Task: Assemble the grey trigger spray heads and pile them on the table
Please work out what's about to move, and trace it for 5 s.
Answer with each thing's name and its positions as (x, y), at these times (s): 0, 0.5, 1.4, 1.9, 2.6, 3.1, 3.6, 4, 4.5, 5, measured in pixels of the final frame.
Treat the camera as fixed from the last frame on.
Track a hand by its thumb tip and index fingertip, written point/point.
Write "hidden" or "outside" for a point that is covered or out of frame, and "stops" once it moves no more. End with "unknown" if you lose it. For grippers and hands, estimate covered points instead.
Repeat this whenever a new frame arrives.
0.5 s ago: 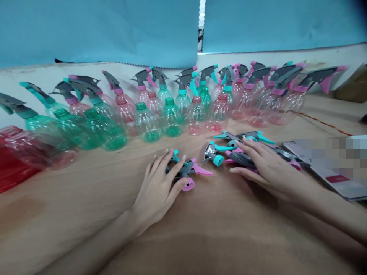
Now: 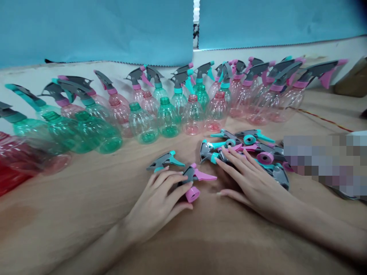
grey spray head with pink trigger: (192, 179) (199, 179) (201, 181) (201, 182) (201, 182) (198, 178) stops
left hand: (191, 203)/(193, 186) (209, 204)/(208, 184) (211, 211)/(210, 185) (208, 204)/(208, 186) (210, 203)/(209, 187) (208, 201)/(207, 183) (206, 199)/(209, 187) (206, 196)/(211, 189) (205, 195)/(210, 186) (210, 197)/(209, 190)
right hand: (219, 191)/(216, 160) (223, 204)/(215, 204) (204, 202)/(214, 192) (208, 202)/(209, 192) (211, 198)/(210, 190) (204, 191)/(204, 189) (206, 195)/(206, 193) (208, 194)/(204, 190) (207, 192)/(203, 190) (211, 192)/(204, 189)

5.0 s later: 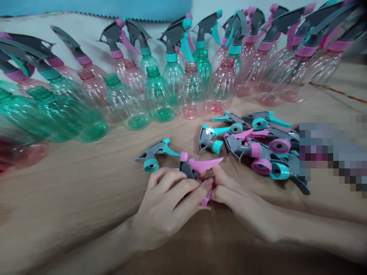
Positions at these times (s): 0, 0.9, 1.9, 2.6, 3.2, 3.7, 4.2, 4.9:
grey spray head with pink trigger: (196, 173) (192, 169) (195, 178) (208, 213) (218, 216) (208, 207) (193, 191) (193, 196)
white ring gasket: hidden hidden outside outside hidden (240, 245) (203, 195) (201, 205)
left hand: (210, 200)/(209, 189) (201, 187)/(201, 170) (206, 193)/(204, 176) (220, 229)/(219, 209) (226, 233)/(228, 212) (226, 226)/(218, 200) (208, 208)/(202, 187) (213, 220)/(204, 198)
right hand: (210, 189)/(203, 186) (215, 173)/(207, 172) outside outside unknown

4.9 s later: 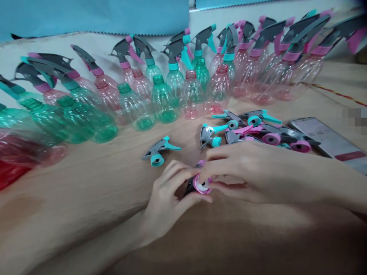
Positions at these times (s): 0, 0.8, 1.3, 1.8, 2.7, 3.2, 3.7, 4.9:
grey spray head with pink trigger: (196, 181) (197, 175) (197, 175) (190, 171) (198, 172) (224, 147) hidden hidden
grey spray head with teal trigger: (159, 149) (159, 149) (159, 149) (159, 149) (159, 149) (159, 149) hidden (168, 164)
white ring gasket: (202, 184) hidden hidden (196, 177) (199, 182) (239, 150) hidden hidden
left hand: (213, 199)/(205, 183) (206, 193)/(203, 187) (207, 194)/(206, 177) (206, 190)/(199, 172) (196, 188)/(199, 173) (176, 174)/(183, 169) unknown
right hand: (213, 186)/(207, 193) (207, 192)/(209, 197) (208, 187)/(204, 193) (208, 179)/(207, 186) (200, 196)/(202, 182) (233, 157)/(229, 149) (255, 141)/(253, 130) (175, 171)/(183, 163)

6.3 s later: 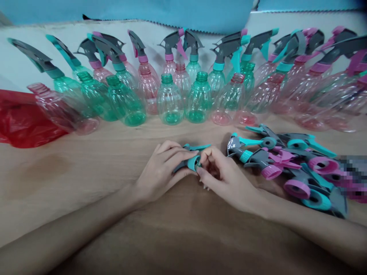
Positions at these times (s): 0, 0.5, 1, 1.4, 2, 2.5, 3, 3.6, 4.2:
grey spray head with teal trigger: (189, 158) (184, 153) (184, 154) (186, 157) (186, 157) (189, 159) (195, 164) (196, 163) (194, 160)
white ring gasket: hidden (191, 155) (192, 157) (193, 159) (193, 159) (192, 163) (197, 170) (197, 171) (197, 168)
left hand: (196, 171)/(197, 157) (194, 165)/(193, 150) (193, 165)/(194, 151) (193, 168)/(197, 152) (193, 169)/(197, 151) (195, 175)/(201, 156) (196, 178)/(204, 163) (195, 178)/(201, 167) (194, 175)/(198, 163)
right hand: (200, 173)/(204, 168) (199, 177)/(192, 155) (197, 176)/(190, 158) (197, 180)/(190, 163) (195, 182)/(194, 158) (196, 183)/(190, 162) (198, 180)/(197, 170) (198, 180)/(197, 170) (197, 176)/(197, 164)

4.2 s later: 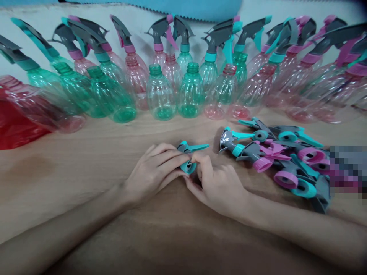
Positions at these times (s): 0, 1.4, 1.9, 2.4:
grey spray head with teal trigger: (186, 157) (177, 146) (190, 156) (236, 153)
white ring gasket: (189, 165) (177, 188) (206, 161) (290, 143)
left hand: (186, 172)/(190, 160) (182, 157)/(184, 143) (193, 167)/(198, 154) (241, 167)/(242, 149)
right hand: (189, 173)/(189, 161) (175, 193)/(178, 188) (207, 166)/(214, 167) (295, 141)/(283, 134)

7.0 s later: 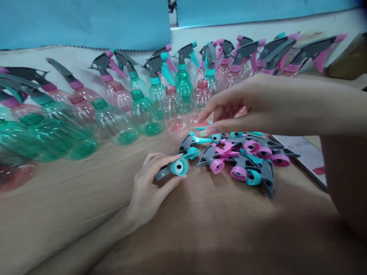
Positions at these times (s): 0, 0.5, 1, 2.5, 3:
grey spray head with teal trigger: (175, 166) (220, 135) hidden hidden hidden
grey spray head with pink trigger: (210, 158) (210, 158) (207, 162) (177, 181) (176, 178)
white ring gasket: (179, 167) (226, 133) hidden hidden hidden
left hand: (183, 175)/(182, 158) (225, 144)/(229, 124) (205, 170)/(218, 171) (182, 194)/(182, 194) (174, 192)/(183, 185)
right hand: (209, 131)/(207, 133) (236, 109)/(231, 103) (226, 140)/(224, 135) unknown

